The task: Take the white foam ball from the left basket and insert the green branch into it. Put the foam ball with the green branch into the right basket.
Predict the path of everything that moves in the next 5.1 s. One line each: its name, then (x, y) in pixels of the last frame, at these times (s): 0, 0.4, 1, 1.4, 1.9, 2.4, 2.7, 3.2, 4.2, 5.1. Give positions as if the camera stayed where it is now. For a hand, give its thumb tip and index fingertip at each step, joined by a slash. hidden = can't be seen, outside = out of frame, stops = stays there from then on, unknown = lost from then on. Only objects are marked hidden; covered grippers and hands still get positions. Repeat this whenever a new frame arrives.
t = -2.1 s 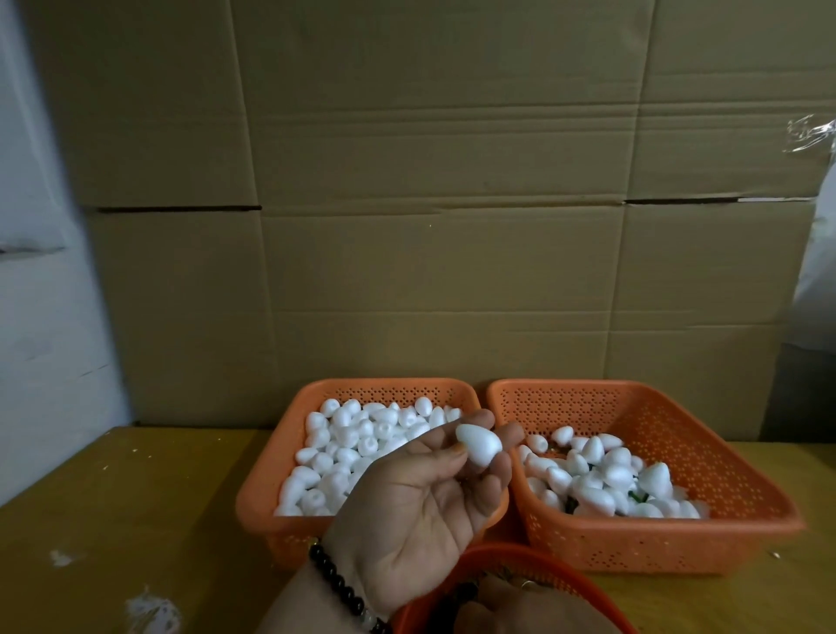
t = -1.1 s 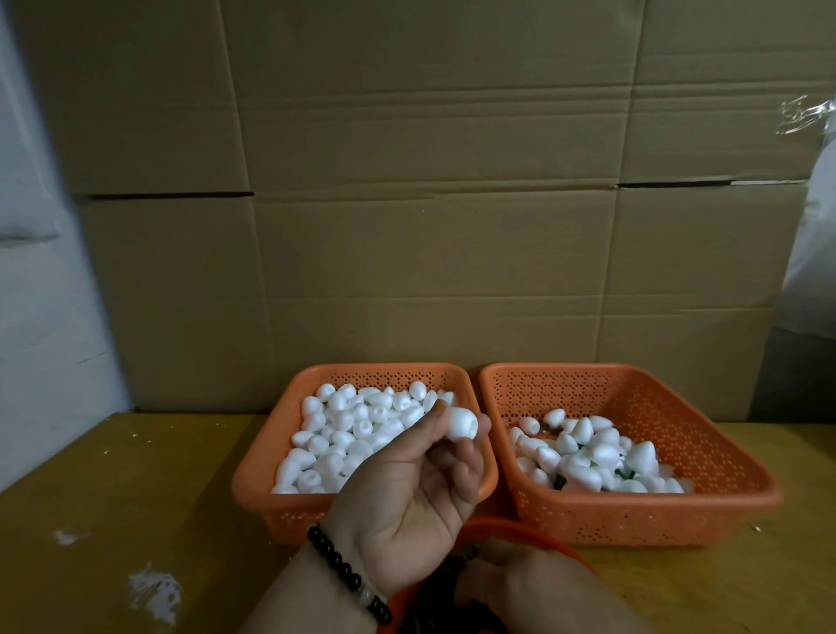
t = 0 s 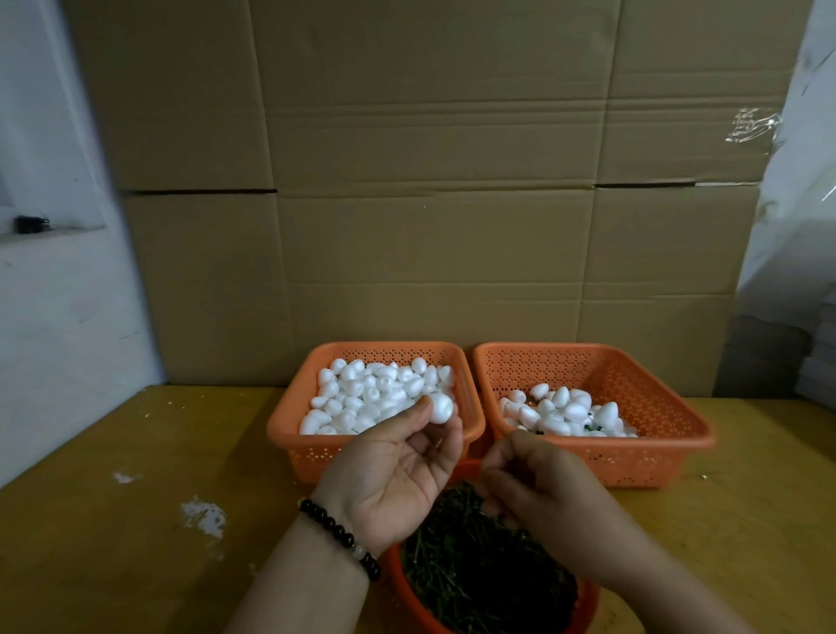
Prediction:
white foam ball: (439, 408) (440, 411) (449, 409) (454, 413) (457, 418) (463, 421) (464, 422) (463, 426) hidden hidden
left hand: (439, 405)/(455, 395) (443, 412)/(455, 401) (448, 412)/(460, 393) (461, 416)/(472, 397) (463, 426)/(470, 402) (470, 429)/(474, 406) (473, 433)/(477, 408) (460, 416)/(469, 402) (403, 410)/(396, 394) (440, 431)/(435, 422)
right hand: (487, 477)/(482, 480) (487, 425)/(483, 417) (485, 430)/(480, 413) (490, 427)/(485, 411) (492, 436)/(484, 432) (495, 438)/(485, 436) (496, 436)/(486, 438) (487, 440)/(481, 426) (486, 471)/(486, 463) (451, 570)/(433, 519)

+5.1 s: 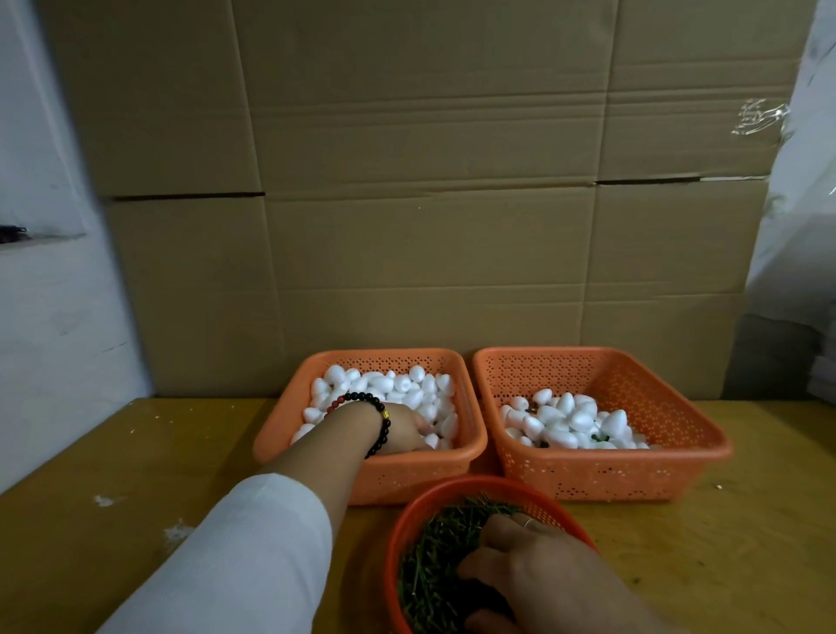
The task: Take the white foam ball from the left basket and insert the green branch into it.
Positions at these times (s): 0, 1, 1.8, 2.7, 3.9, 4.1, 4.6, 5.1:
white foam ball: hidden (453, 439) (430, 401) (442, 421) (440, 425) (445, 424) (453, 425) (474, 440)
left hand: (440, 444)/(434, 433) (465, 442)/(466, 432) (433, 404)/(444, 379) (444, 429)/(456, 399) (445, 426)/(471, 413) (449, 422)/(474, 416) (457, 429)/(472, 413) (479, 452)/(486, 422)
right hand: (453, 602)/(433, 544) (450, 599)/(440, 548) (456, 585)/(442, 557) (461, 566)/(464, 546) (460, 561)/(480, 548) (471, 555)/(489, 551) (514, 483)/(510, 463) (525, 475)/(523, 459)

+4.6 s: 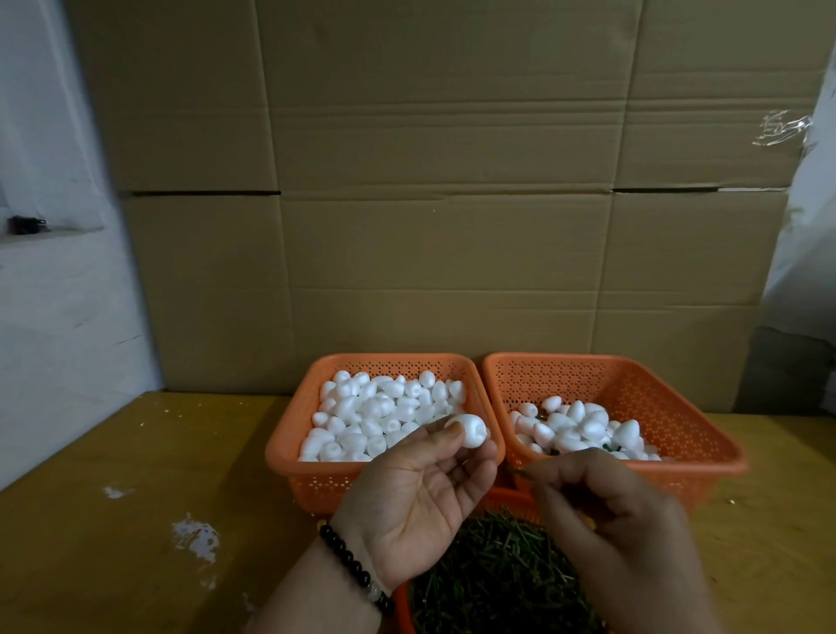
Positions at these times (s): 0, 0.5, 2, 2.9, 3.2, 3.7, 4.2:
white foam ball: (468, 430) (488, 446) (504, 460) (499, 454) (502, 456) (522, 467) (535, 463)
short green stem: (522, 472) (523, 460) (530, 473) (525, 461) (529, 465) (537, 470) (561, 452)
left hand: (472, 435)/(485, 418) (494, 459)/(500, 428) (517, 483)/(516, 447) (506, 465)/(511, 436) (510, 470)/(512, 438) (524, 457)/(549, 455) (532, 507)/(531, 446)
right hand: (528, 491)/(526, 471) (541, 483)/(539, 467) (538, 487)/(532, 479) (524, 483)/(531, 459) (528, 481)/(530, 462) (511, 507)/(521, 453) (530, 494)/(534, 463)

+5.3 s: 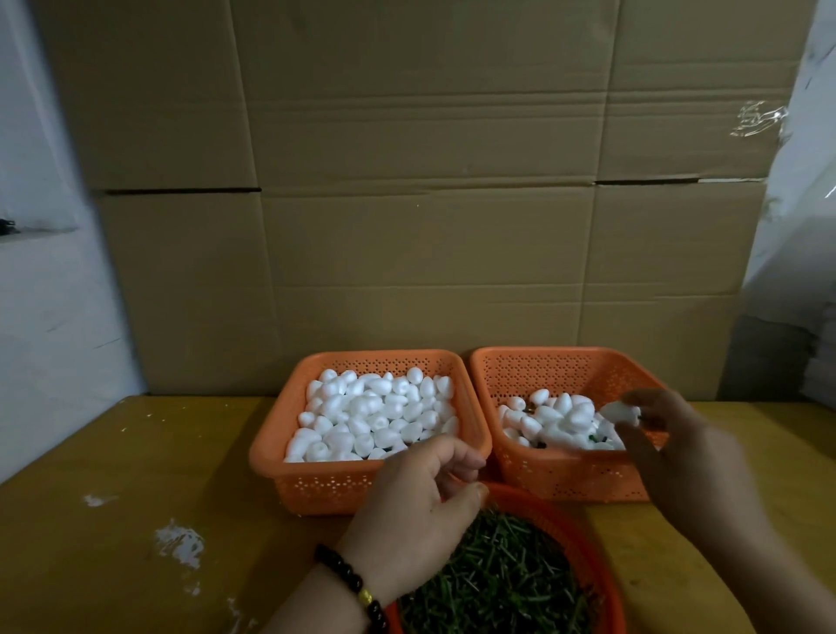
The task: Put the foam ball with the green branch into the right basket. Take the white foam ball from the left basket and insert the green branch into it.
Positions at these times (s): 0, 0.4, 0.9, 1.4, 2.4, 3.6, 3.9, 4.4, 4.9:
white foam ball: hidden hidden hidden hidden (439, 424) (482, 440) (483, 438) (479, 448) (482, 453)
short green stem: hidden hidden hidden hidden hidden (525, 443) (531, 443) (518, 459) (523, 456)
left hand: (483, 482)/(490, 468) (358, 435)/(347, 417) (364, 461)/(371, 437) (357, 446)/(360, 453) (448, 449)/(452, 413) (482, 448)/(504, 411) (494, 449)/(506, 417) (495, 475)/(500, 437) (502, 483)/(497, 439)
right hand: (616, 426)/(622, 400) (598, 434)/(605, 391) (462, 598)/(449, 536) (461, 590)/(448, 555) (474, 522)/(471, 503) (539, 462)/(530, 438) (543, 469)/(538, 440) (522, 475)/(527, 458) (527, 469)/(528, 450)

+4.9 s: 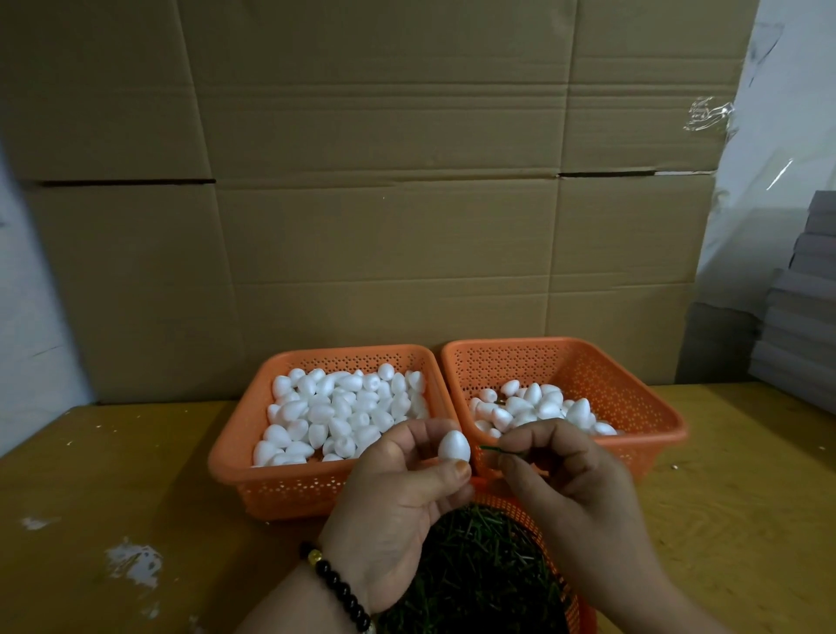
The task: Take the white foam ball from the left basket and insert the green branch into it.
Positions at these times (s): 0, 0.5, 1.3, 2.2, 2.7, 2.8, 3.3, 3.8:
left hand: (473, 477)/(468, 434) (468, 478)/(467, 432) (455, 439)/(472, 423) (469, 459)/(476, 417) (473, 462)/(478, 418) (475, 460)/(479, 419) (474, 462)/(479, 422) (470, 461)/(484, 426)
right hand: (498, 462)/(499, 443) (495, 468)/(498, 451) (501, 465)/(498, 440) (491, 470)/(492, 463) (491, 471)/(493, 464) (492, 472)/(494, 465) (492, 471)/(495, 468) (483, 468)/(487, 451)

